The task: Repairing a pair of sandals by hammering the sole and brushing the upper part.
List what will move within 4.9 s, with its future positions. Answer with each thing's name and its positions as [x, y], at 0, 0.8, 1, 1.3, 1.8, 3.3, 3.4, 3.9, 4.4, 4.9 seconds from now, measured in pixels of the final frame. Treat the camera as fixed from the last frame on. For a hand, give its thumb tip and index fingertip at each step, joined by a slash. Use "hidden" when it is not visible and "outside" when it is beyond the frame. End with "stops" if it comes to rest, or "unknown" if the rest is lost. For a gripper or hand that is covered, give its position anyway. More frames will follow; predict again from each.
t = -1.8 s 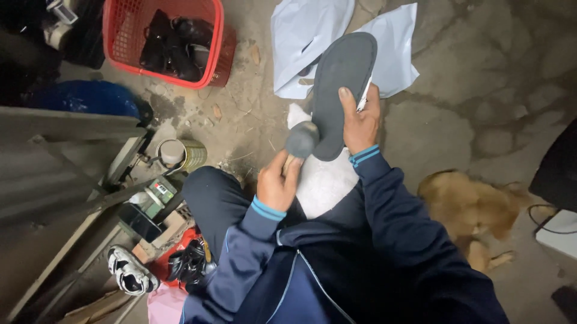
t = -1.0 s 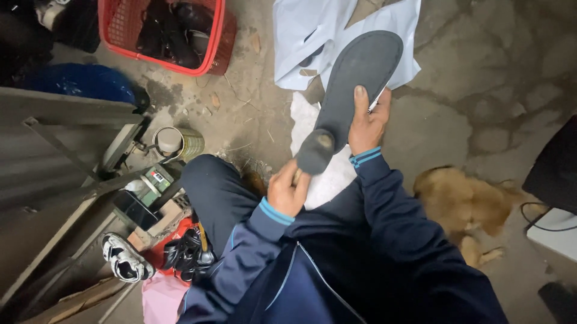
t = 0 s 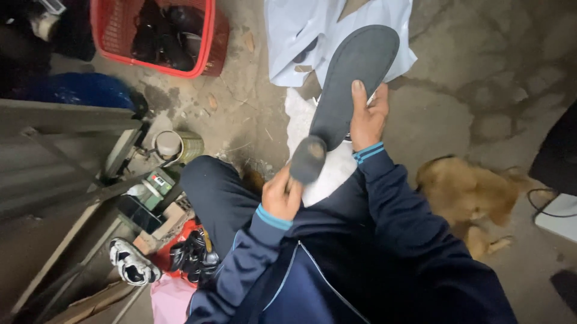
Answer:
white strapped sandal with dark sole: [352, 83] [332, 110] [348, 93] [355, 84] [344, 86] [333, 114] [333, 113] [336, 116] [337, 128] [303, 142]
rubber mallet with wooden handle: [307, 161] [299, 141] [296, 135] [295, 140] [309, 141] [305, 146] [299, 153] [253, 135] [160, 238] [221, 222]
left hand: [294, 178]/[297, 160] [292, 158]/[290, 170] [291, 156]/[292, 145] [293, 155]/[295, 147] [299, 157]/[292, 167] [298, 165]/[295, 172] [295, 166]/[297, 164] [261, 153]/[265, 155] [182, 241]/[183, 233] [235, 230]/[232, 223]
right hand: [355, 77]/[366, 75] [327, 103]/[354, 91] [347, 66]/[380, 66] [350, 81]/[371, 69] [364, 45]/[371, 40] [356, 141]/[350, 156] [355, 139]/[349, 153] [339, 165]/[342, 162] [340, 164]/[348, 149] [308, 169]/[312, 154]

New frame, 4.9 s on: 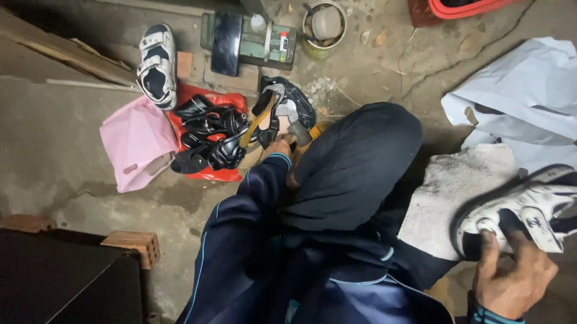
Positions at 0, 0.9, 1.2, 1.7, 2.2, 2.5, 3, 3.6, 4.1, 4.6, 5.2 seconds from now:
white strapped sandal with dark sole: [523, 214] [561, 229] [568, 240] [576, 250] [576, 248] [573, 237] [569, 252] [526, 243] [527, 245] [568, 286] [572, 286]
rubber mallet with wooden handle: [298, 134] [312, 137] hidden hidden hidden hidden hidden hidden hidden hidden hidden
yellow wooden shoe brush: [259, 119] [280, 88] [307, 75] [524, 197] [522, 221] [546, 251] [504, 224] [547, 163] [575, 137] [522, 218] [504, 199]
left hand: [292, 148]/[293, 138] [269, 119]/[269, 110] [308, 131]/[312, 117] [493, 217]/[494, 188] [487, 236]/[497, 210] [500, 251]/[527, 228] [470, 229]/[483, 209] [520, 180]/[506, 153] [541, 165]/[531, 131] [493, 234]/[506, 210] [477, 218]/[502, 190]
right hand: [487, 231]/[510, 227] [502, 245]/[531, 245] [504, 247]/[524, 246] [548, 264]/[528, 253] [529, 257]/[526, 239] [520, 253]/[506, 242] [528, 260]/[518, 248] [485, 266]/[487, 255] [486, 272]/[484, 262] outside/[576, 321] outside

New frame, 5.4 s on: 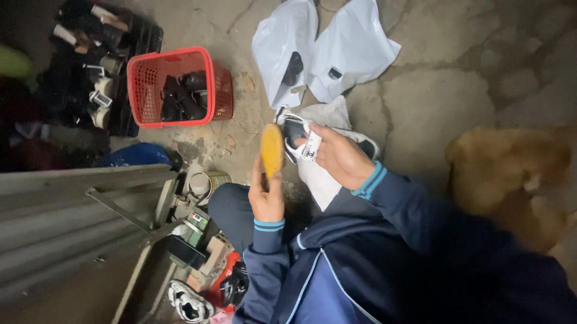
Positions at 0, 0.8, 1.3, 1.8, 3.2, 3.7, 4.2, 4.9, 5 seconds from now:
white strapped sandal with dark sole: [316, 144] [314, 148] [331, 128] [341, 144] [306, 144] [331, 143] stops
yellow wooden shoe brush: [271, 151] [272, 134] [281, 145] [301, 157] [280, 160] [285, 170] [278, 154] [278, 149] [300, 162]
left hand: [276, 172]/[259, 155] [275, 155]/[254, 136] [278, 167]/[262, 144] [300, 178]/[286, 154] [284, 174]/[267, 156] [286, 189]/[270, 171] [279, 171]/[263, 155] [277, 167]/[263, 146] [300, 180]/[289, 155]
right hand: [310, 120]/[299, 130] [334, 114]/[290, 130] [310, 158]/[311, 147] [323, 169]/[327, 164] [311, 166]/[322, 160] [304, 194]/[317, 155] [318, 153]/[314, 148] [328, 142]/[308, 148] [325, 145]/[306, 149]

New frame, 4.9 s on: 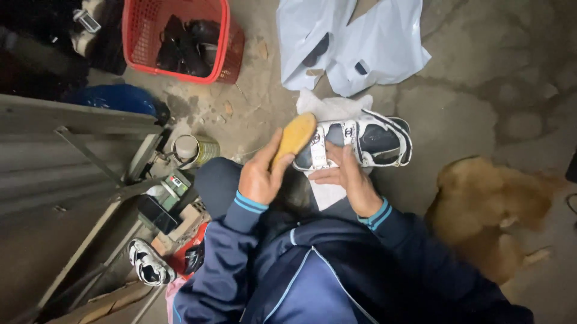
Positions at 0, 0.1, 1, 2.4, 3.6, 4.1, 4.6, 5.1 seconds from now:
white strapped sandal with dark sole: [352, 144] [353, 143] [353, 143] [349, 144] [336, 147] [326, 153] [326, 158] [329, 154]
yellow wooden shoe brush: [296, 138] [316, 157] [302, 132] [290, 166] [318, 165] [294, 177] [287, 179] [314, 173]
left hand: [290, 156]/[280, 130] [312, 176]/[306, 147] [300, 151]/[291, 126] [289, 188]/[276, 165] [309, 188]/[299, 161] [293, 193]/[280, 169] [287, 196]/[273, 173] [309, 194]/[299, 167]
right hand: [354, 145]/[324, 143] [348, 147]/[322, 143] [319, 168]/[323, 155] [322, 165]/[325, 151] [339, 186]/[353, 190] [332, 186]/[330, 182] [314, 129]/[321, 121] [328, 128]/[317, 107]

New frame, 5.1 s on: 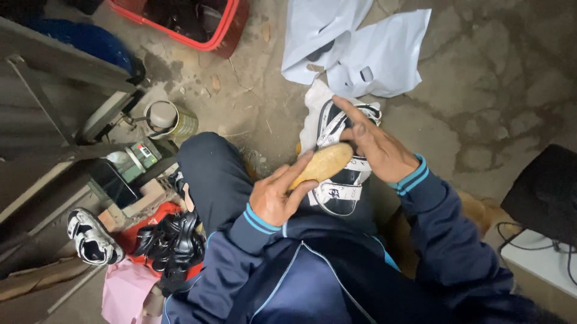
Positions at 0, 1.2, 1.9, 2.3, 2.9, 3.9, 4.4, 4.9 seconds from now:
white strapped sandal with dark sole: [346, 148] [354, 172] [360, 165] [354, 167] [357, 153] [347, 109] [348, 104] [345, 109]
yellow wooden shoe brush: [323, 165] [321, 171] [316, 129] [300, 150] [307, 141] [305, 161] [318, 147] [322, 139]
left hand: [313, 185]/[309, 156] [313, 190]/[309, 162] [313, 150]/[304, 115] [299, 169]/[289, 140] [305, 155]/[298, 128] [299, 176]/[295, 151] [314, 166]/[309, 135] [318, 157]/[311, 128]
right hand: [359, 122]/[338, 99] [356, 130]/[374, 93] [359, 129]/[377, 80] [346, 150]/[352, 98] [345, 146]/[339, 103] [334, 168]/[336, 147] [334, 164]/[334, 146] [336, 164]/[334, 139]

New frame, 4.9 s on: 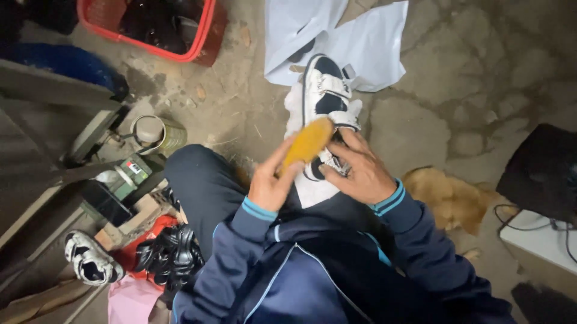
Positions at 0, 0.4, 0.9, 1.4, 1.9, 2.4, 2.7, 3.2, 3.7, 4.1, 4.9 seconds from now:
white strapped sandal with dark sole: [327, 112] [326, 117] [321, 119] [324, 121] [321, 123] [319, 119] [318, 121] [320, 130] [316, 126] [323, 125] [325, 125]
yellow wooden shoe brush: [307, 144] [296, 135] [293, 135] [294, 150] [293, 154] [301, 148] [322, 150] [324, 119] [307, 124] [287, 140] [283, 125]
left hand: [305, 162]/[295, 135] [293, 154]/[282, 128] [293, 155]/[282, 130] [292, 168]/[282, 139] [290, 171]/[282, 144] [299, 168]/[290, 136] [321, 170]/[311, 134] [316, 146]/[307, 109] [301, 144]/[297, 116] [284, 156]/[276, 128] [285, 144]/[270, 120]
right hand: [324, 168]/[320, 143] [324, 172]/[318, 149] [319, 173]/[313, 152] [329, 172]/[318, 159] [316, 173]/[315, 162] [311, 172]/[311, 161] [310, 171]/[312, 162] [309, 173]/[310, 162] [309, 173]/[307, 162] [314, 172]/[313, 158] [323, 170]/[327, 159]

